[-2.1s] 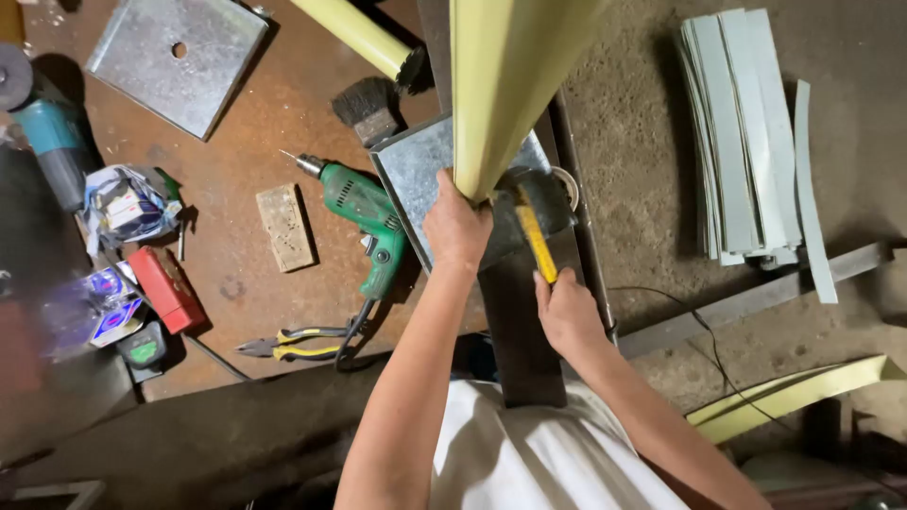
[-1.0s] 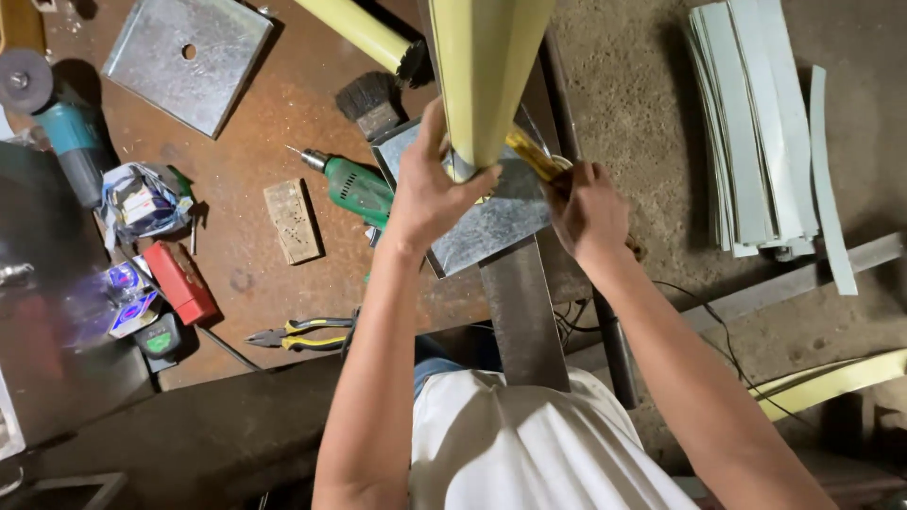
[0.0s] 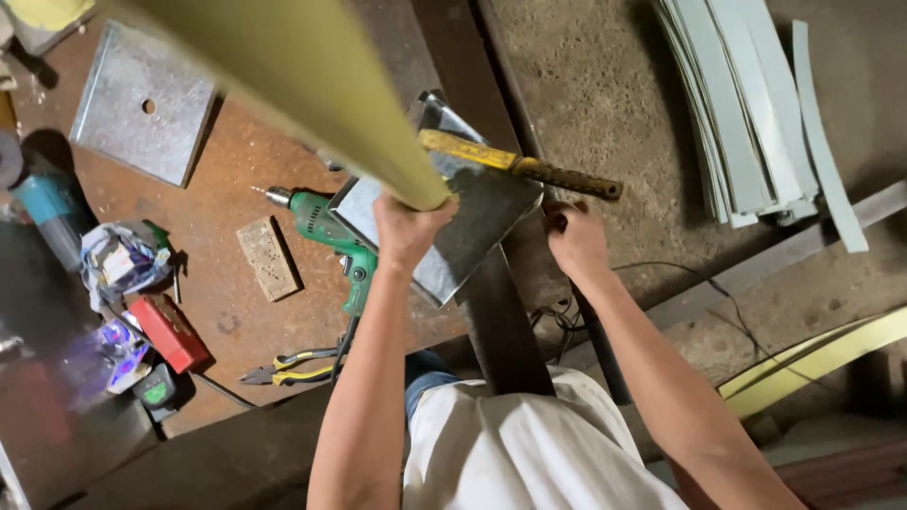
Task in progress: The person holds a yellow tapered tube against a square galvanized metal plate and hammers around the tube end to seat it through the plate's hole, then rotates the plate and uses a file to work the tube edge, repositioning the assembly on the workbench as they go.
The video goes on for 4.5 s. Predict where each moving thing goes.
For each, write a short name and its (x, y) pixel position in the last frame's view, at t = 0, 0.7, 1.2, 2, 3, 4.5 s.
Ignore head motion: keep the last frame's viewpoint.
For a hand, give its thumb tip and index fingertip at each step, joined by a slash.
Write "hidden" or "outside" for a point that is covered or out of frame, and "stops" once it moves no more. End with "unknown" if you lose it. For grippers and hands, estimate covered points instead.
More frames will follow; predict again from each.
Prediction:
yellow tapered tube: (305, 78) (338, 98) (330, 104) (265, 127) (250, 127) (201, 133)
square galvanized metal plate: (437, 198) (421, 230) (361, 251) (345, 249) (366, 242) (366, 246)
yellow-handled hammer: (489, 157) (470, 213) (465, 188) (503, 341) stops
left hand: (450, 198)/(433, 185) (442, 226)/(422, 211) (383, 228)/(350, 192) (366, 231)/(340, 208) (380, 229)/(363, 221) (376, 231)/(355, 225)
right hand: (551, 226)/(550, 208) (508, 271)/(526, 219) (492, 242)/(498, 201) (501, 189)/(502, 195) stops

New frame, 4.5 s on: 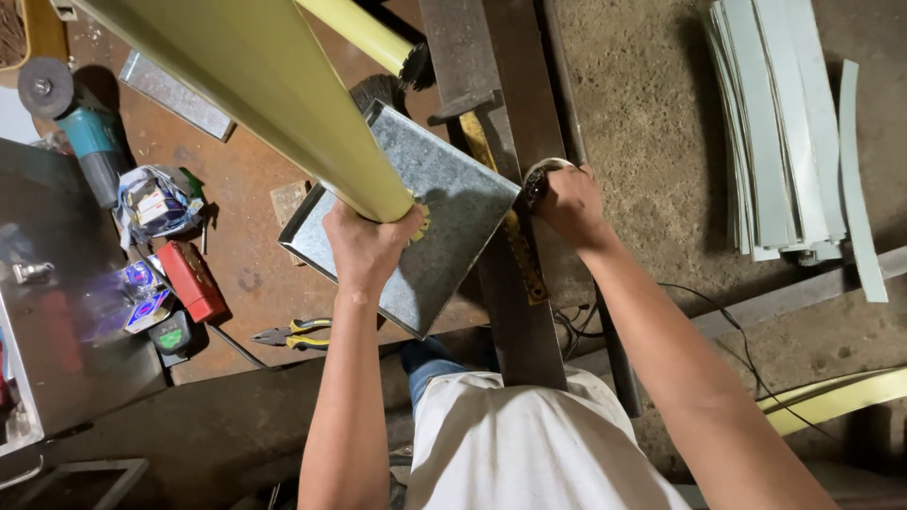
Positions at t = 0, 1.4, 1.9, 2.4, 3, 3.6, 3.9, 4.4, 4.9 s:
yellow tapered tube: (262, 85) (241, 75) (214, 82) (199, 114) (195, 108) (210, 105) (221, 105) (214, 130) (208, 140)
square galvanized metal plate: (401, 220) (413, 222) (440, 218) (477, 216) (473, 217) (468, 215) (474, 223) (472, 235) (470, 234)
yellow-handled hammer: (507, 215) (507, 215) (507, 215) (507, 215) (507, 215) (507, 215) (507, 215) (476, 129) (476, 129)
left hand: (413, 207)/(393, 198) (422, 209)/(402, 196) (435, 205)/(416, 194) (453, 199)/(437, 185) (456, 207)/(442, 189) (459, 211)/(445, 192) (460, 215)/(447, 196) (462, 231)/(451, 219) (465, 233)/(449, 213)
right hand: (536, 191)/(541, 193) (572, 198)/(570, 194) (547, 219)/(541, 207) (506, 225)/(498, 196) (492, 228)/(486, 217) (500, 232)/(492, 206) (510, 225)/(500, 201) (508, 245)/(498, 230) (508, 240)/(507, 216)

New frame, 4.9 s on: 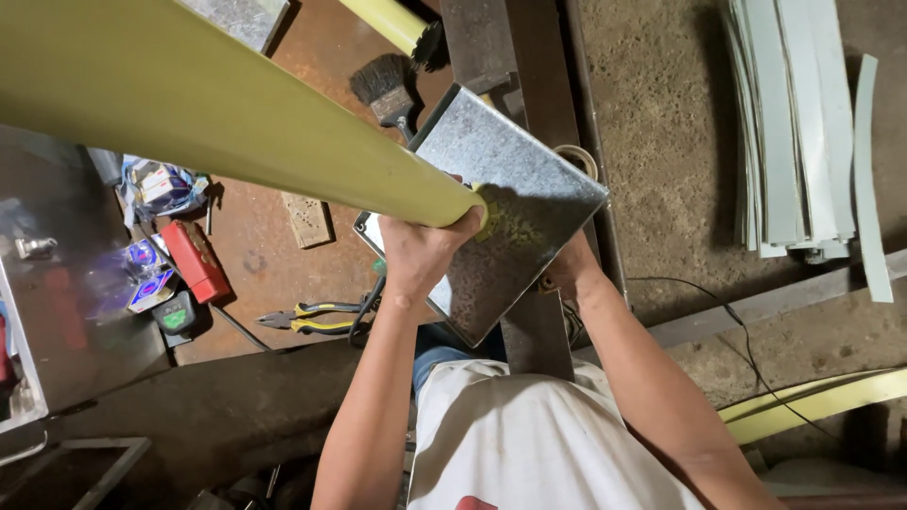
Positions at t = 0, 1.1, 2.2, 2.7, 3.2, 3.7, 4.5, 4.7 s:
yellow tapered tube: (213, 106) (225, 104) (238, 135) (218, 169) (221, 192) (230, 195) (223, 196) (222, 192)
square galvanized metal plate: (479, 213) (460, 204) (505, 198) (442, 194) (437, 196) (433, 199) (442, 200) (444, 198)
yellow-handled hammer: (489, 102) (513, 103) (528, 102) stops
left hand: (474, 211)/(458, 190) (460, 197)/(450, 199) (510, 202)/(489, 185) (438, 187)/(410, 170) (436, 196)/(409, 181) (430, 197)/(403, 182) (437, 200)/(410, 185) (439, 199)/(414, 183)
right hand: (518, 220)/(517, 196) (579, 178)/(572, 170) (537, 212)/(524, 203) (515, 229)/(515, 208) (509, 238)/(511, 220) (509, 248)/(510, 235) (566, 170)/(564, 163) (569, 165)/(564, 162)

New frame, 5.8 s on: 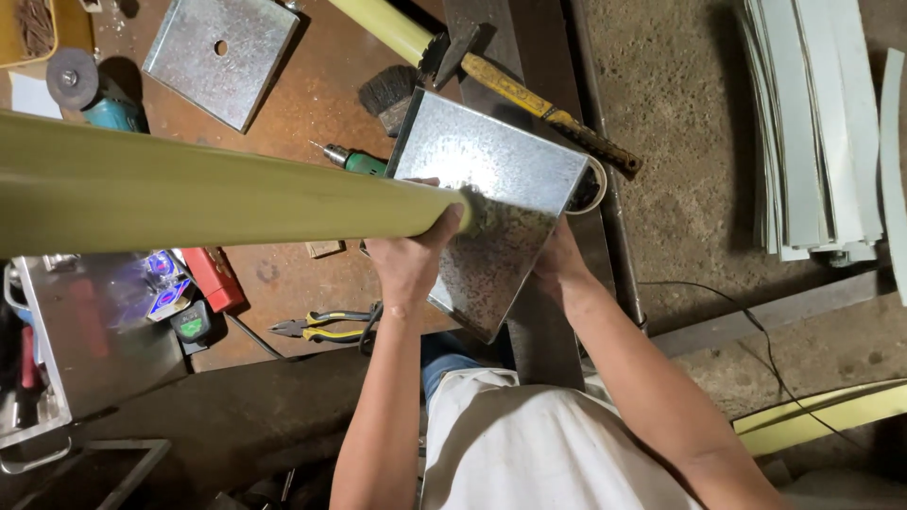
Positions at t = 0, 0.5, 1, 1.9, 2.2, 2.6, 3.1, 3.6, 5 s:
yellow tapered tube: (213, 194) (217, 203) (214, 201) (238, 184) (241, 181) (249, 176) (245, 156) (248, 153) (273, 186)
square galvanized metal plate: (475, 210) (476, 208) (474, 207) (495, 214) (496, 215) (493, 215) (457, 220) (451, 220) (474, 235)
left hand: (460, 208)/(432, 188) (462, 207)/(434, 186) (461, 208)/(436, 183) (449, 205)/(428, 178) (450, 208)/(429, 181) (430, 204)/(419, 171) (409, 200)/(416, 174) (406, 202)/(440, 194) (417, 217)/(417, 194)
right hand: (518, 235)/(525, 177) (513, 216)/(498, 215) (507, 222)/(494, 220) (509, 223)/(486, 223) (510, 222)/(485, 222) (499, 226)/(486, 218) (487, 230)/(481, 222) (487, 227)/(481, 223) (569, 178)/(567, 167)

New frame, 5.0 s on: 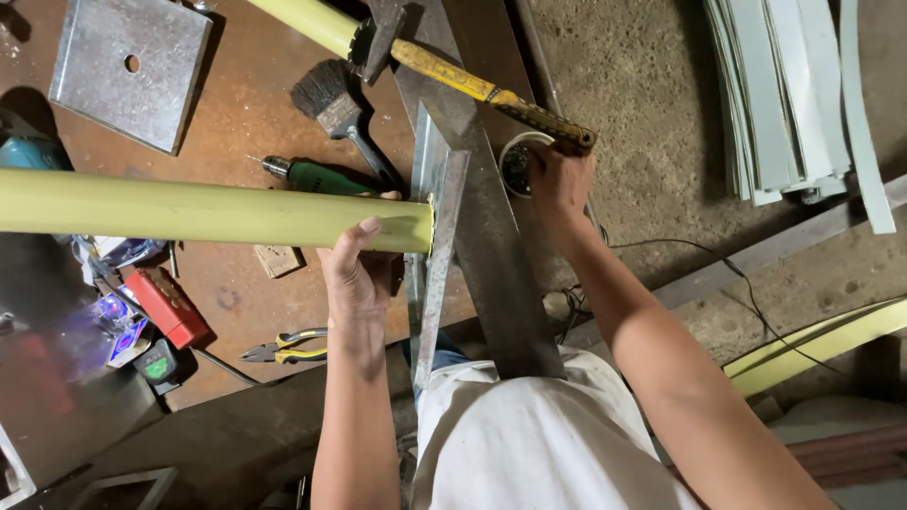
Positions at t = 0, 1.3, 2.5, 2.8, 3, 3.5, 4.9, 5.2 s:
yellow tapered tube: (206, 213) (188, 210) (186, 210) (179, 213) (184, 205) (189, 199) (236, 214) (240, 171)
square galvanized metal plate: (437, 234) (446, 233) (436, 234) (429, 231) (429, 230) (427, 230) (519, 223) (509, 216)
left hand: (372, 224)/(370, 197) (379, 225)/(379, 196) (381, 219)/(389, 193) (374, 219)/(380, 197) (378, 217)/(390, 195) (379, 218)/(395, 197) (512, 236)/(499, 214) (514, 226)/(494, 205)
right hand: (533, 156)/(530, 145) (531, 153)/(526, 144) (476, 232)/(468, 218) (455, 238)/(450, 227) (453, 240)/(450, 230) (457, 238)/(453, 230) (588, 213)/(551, 212) (577, 198)/(535, 202)

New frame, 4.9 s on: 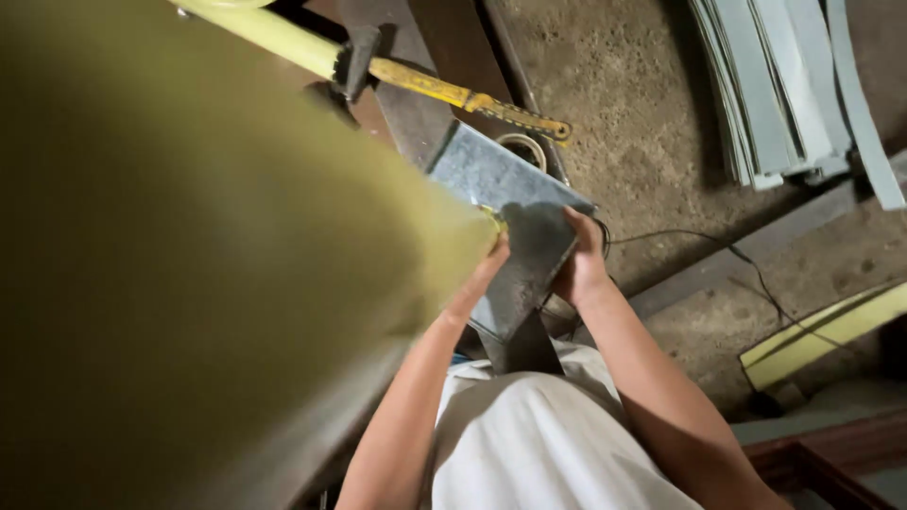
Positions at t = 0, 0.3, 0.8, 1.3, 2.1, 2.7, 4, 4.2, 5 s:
yellow tapered tube: (241, 241) (238, 201) (214, 94) (342, 76) (386, 102) (392, 98) (243, 79) (248, 88) (310, 111)
square galvanized metal plate: (507, 227) (495, 220) (446, 201) (430, 197) (426, 235) (424, 225) (446, 188) stops
small white cup of fasteners: (522, 153) (522, 153) (522, 153) hidden hidden hidden hidden hidden (546, 228)
left hand: (501, 240)/(487, 220) (498, 229)/(478, 211) (445, 204)/(436, 194) (445, 205)/(425, 174) (429, 234)/(404, 159) (416, 205)/(394, 143) (450, 195)/(429, 181) stops
right hand: (573, 210)/(539, 213) (561, 197)/(521, 205) (507, 169)/(490, 183) (489, 106)/(508, 67) (420, 254)/(422, 248) (423, 254)/(424, 249) (546, 156)/(552, 152) (536, 167)/(534, 153) (559, 244)/(575, 238)

